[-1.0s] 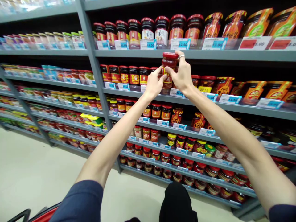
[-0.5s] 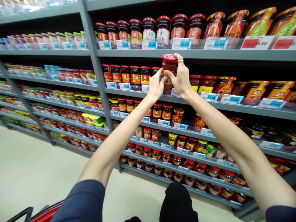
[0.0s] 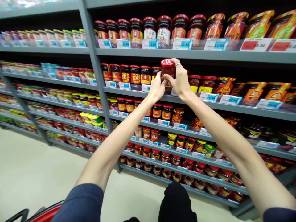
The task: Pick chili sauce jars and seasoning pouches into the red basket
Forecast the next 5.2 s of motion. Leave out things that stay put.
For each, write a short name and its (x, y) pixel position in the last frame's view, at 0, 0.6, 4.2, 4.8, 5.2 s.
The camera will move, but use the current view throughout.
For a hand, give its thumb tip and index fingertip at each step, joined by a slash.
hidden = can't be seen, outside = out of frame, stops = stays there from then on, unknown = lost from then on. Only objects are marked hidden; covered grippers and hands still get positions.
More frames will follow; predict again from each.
left hand: (166, 80)/(166, 71) (166, 86)/(166, 77) (132, 144)/(134, 143) (172, 89)/(172, 90) (172, 88)/(172, 90)
right hand: (164, 73)/(168, 58) (163, 74)/(171, 64) (188, 93)/(187, 91) (186, 90)/(187, 93) (185, 89)/(186, 93)

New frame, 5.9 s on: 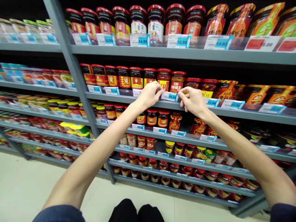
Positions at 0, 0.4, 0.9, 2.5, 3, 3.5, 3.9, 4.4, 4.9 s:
black-lidded sauce jar: hidden hidden hidden outside outside outside (163, 203) outside outside
left hand: (162, 91)/(162, 94) (163, 91)/(163, 95) (163, 93)/(164, 95) outside outside outside/(92, 213) outside/(153, 209) outside outside
right hand: (176, 91)/(178, 96) (176, 93)/(179, 98) (177, 94)/(179, 97) outside outside outside outside/(170, 200) outside outside

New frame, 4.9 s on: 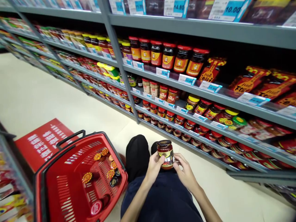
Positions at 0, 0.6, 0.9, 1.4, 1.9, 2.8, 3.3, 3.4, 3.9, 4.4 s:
black-lidded sauce jar: (166, 155) (175, 157) (170, 156) (153, 151) (176, 156) (235, 172) outside outside outside outside
left hand: (165, 156)/(167, 151) (178, 159)/(179, 152) (172, 158)/(173, 152) (150, 150)/(154, 147) (178, 156)/(179, 155) (244, 180)/(241, 168) outside outside outside outside
right hand: (173, 162)/(170, 157) (181, 158)/(183, 147) (174, 154)/(176, 143) (155, 146)/(156, 138) (179, 154)/(182, 145) (246, 177)/(251, 165) outside outside outside outside

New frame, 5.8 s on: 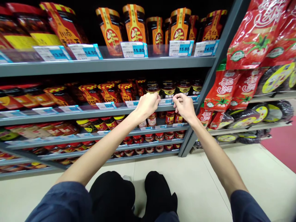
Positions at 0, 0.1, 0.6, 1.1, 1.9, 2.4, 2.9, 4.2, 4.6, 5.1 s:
black-lidded sauce jar: hidden hidden hidden hidden hidden outside outside (134, 192) (90, 220) (22, 206)
left hand: (159, 100)/(158, 100) (159, 99)/(158, 100) (125, 129)/(126, 124) outside unknown
right hand: (173, 98)/(174, 100) (173, 98)/(173, 100) (172, 130)/(173, 124) (164, 201)/(166, 193) (164, 192)/(165, 185) (163, 181)/(163, 175) outside/(98, 199) (138, 194)/(141, 160) (102, 206)/(106, 172) (45, 194)/(56, 170)

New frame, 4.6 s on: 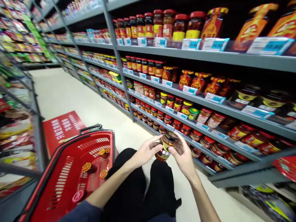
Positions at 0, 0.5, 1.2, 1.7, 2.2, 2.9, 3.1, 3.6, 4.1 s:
black-lidded sauce jar: (166, 146) (144, 124) (131, 106) (130, 83) (132, 83) (135, 83) (136, 84) (132, 84) (131, 84)
left hand: (164, 146)/(167, 135) (135, 119)/(141, 115) (120, 106)/(124, 104) (116, 122)/(118, 121) (116, 126)/(119, 127) (117, 126)/(119, 126) (117, 126)/(119, 127) (117, 126)/(119, 127) (114, 124)/(117, 125)
right hand: (169, 146)/(174, 132) (140, 120)/(145, 113) (123, 100)/(127, 96) (120, 81)/(124, 77) (124, 83)/(126, 78) (129, 82)/(132, 80) (128, 83)/(132, 79) (125, 85)/(128, 83) (123, 91)/(126, 90)

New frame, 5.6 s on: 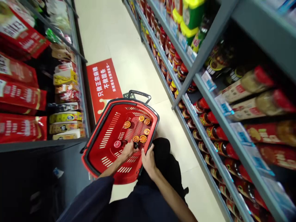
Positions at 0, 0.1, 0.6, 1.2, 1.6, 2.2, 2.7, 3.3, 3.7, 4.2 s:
black-lidded sauce jar: hidden hidden (118, 115) (129, 152) (181, 117) (225, 67) (222, 71) (225, 77) (223, 80) (227, 77)
red shopping basket: (121, 141) (123, 138) (120, 121) (117, 100) stops
right hand: (143, 151)/(149, 142) (145, 145)/(151, 137) unknown

